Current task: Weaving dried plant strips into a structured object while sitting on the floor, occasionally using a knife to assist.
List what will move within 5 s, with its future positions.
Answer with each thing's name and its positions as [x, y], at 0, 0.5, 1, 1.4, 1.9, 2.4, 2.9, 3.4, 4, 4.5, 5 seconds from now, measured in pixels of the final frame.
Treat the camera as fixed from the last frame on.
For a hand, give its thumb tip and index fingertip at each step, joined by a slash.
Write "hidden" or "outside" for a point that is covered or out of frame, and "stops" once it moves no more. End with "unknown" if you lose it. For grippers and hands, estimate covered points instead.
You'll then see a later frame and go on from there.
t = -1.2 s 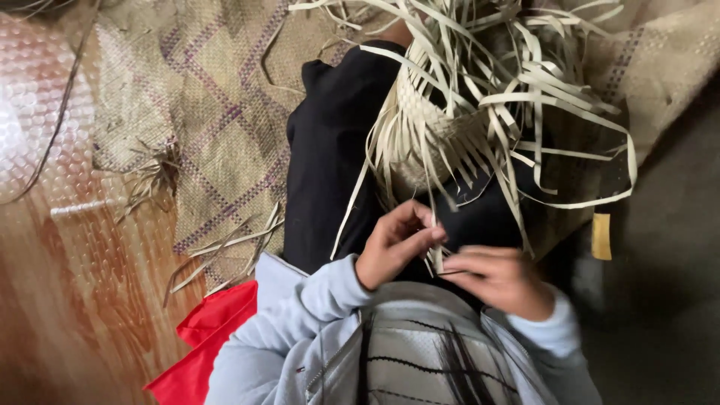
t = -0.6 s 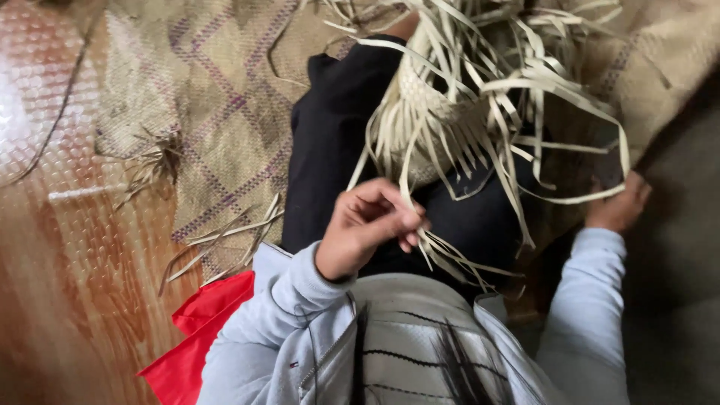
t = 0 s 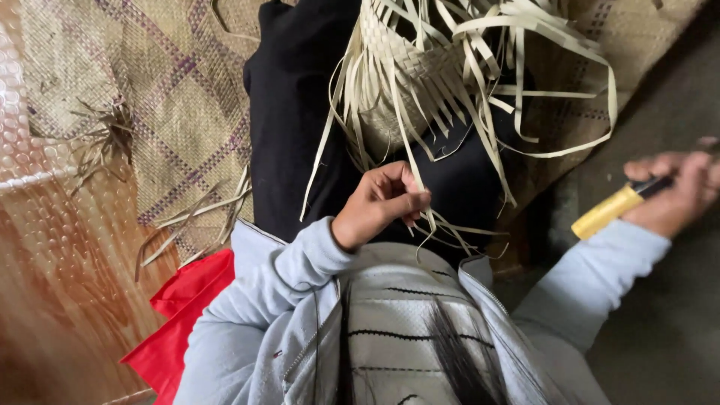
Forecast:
yellow-handled knife: [650, 188] [446, 171] [431, 207] [478, 207] [460, 159] [468, 160] [448, 173] [419, 166] [514, 163] [481, 139] [480, 130]
partly woven straw basket with loose strips: [411, 81] [426, 77] [429, 84] [419, 86] [420, 81] [434, 51] [450, 64] [449, 73] [426, 76] [426, 76] [423, 65]
left hand: [425, 200]/[417, 199] [427, 174]/[424, 171] [424, 158]/[411, 153] [392, 114]/[416, 116] [422, 145]/[414, 145] [430, 124]/[425, 123] [420, 133]/[422, 133] [394, 185]/[393, 178] [132, 129]/[124, 108] [241, 124]/[243, 103] [405, 104]/[419, 108]
right hand: [691, 157]/[692, 162] [441, 196]/[437, 165] [435, 201]/[425, 161] [468, 203]/[468, 197] [419, 178]/[437, 157] [449, 145]/[456, 167] [424, 166]/[434, 184] [397, 187]/[410, 177] [502, 146]/[497, 155] [461, 133]/[470, 153] [446, 137]/[462, 145]

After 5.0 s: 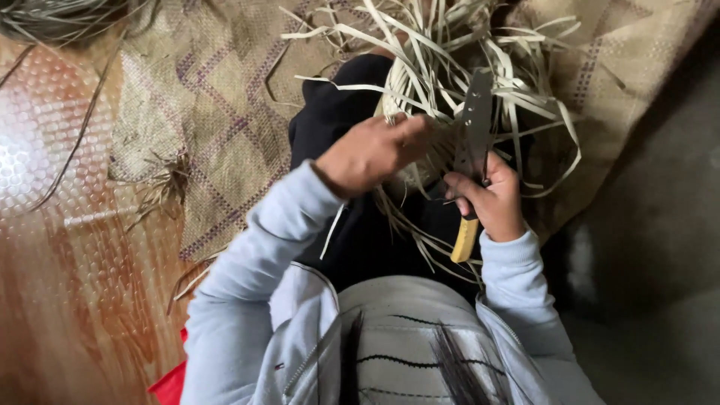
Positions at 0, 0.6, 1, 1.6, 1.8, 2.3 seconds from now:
yellow-handled knife: [472, 166] [456, 161] [505, 223] [628, 120] [626, 105] [675, 133]
partly woven straw basket with loose strips: [422, 113] [443, 103] [463, 98] [449, 91] [442, 82] [429, 92]
thin black pin: [486, 166] hidden hidden hidden hidden outside
left hand: [410, 144]/[421, 147] [438, 153]/[444, 148] [444, 144]/[453, 139] [432, 156]/[438, 142] [417, 154]/[399, 119] [420, 153]/[418, 146]
right hand: [445, 174]/[459, 179] [434, 152]/[444, 160] [507, 188]/[517, 205] [628, 107]/[626, 125] [623, 100]/[627, 111] outside

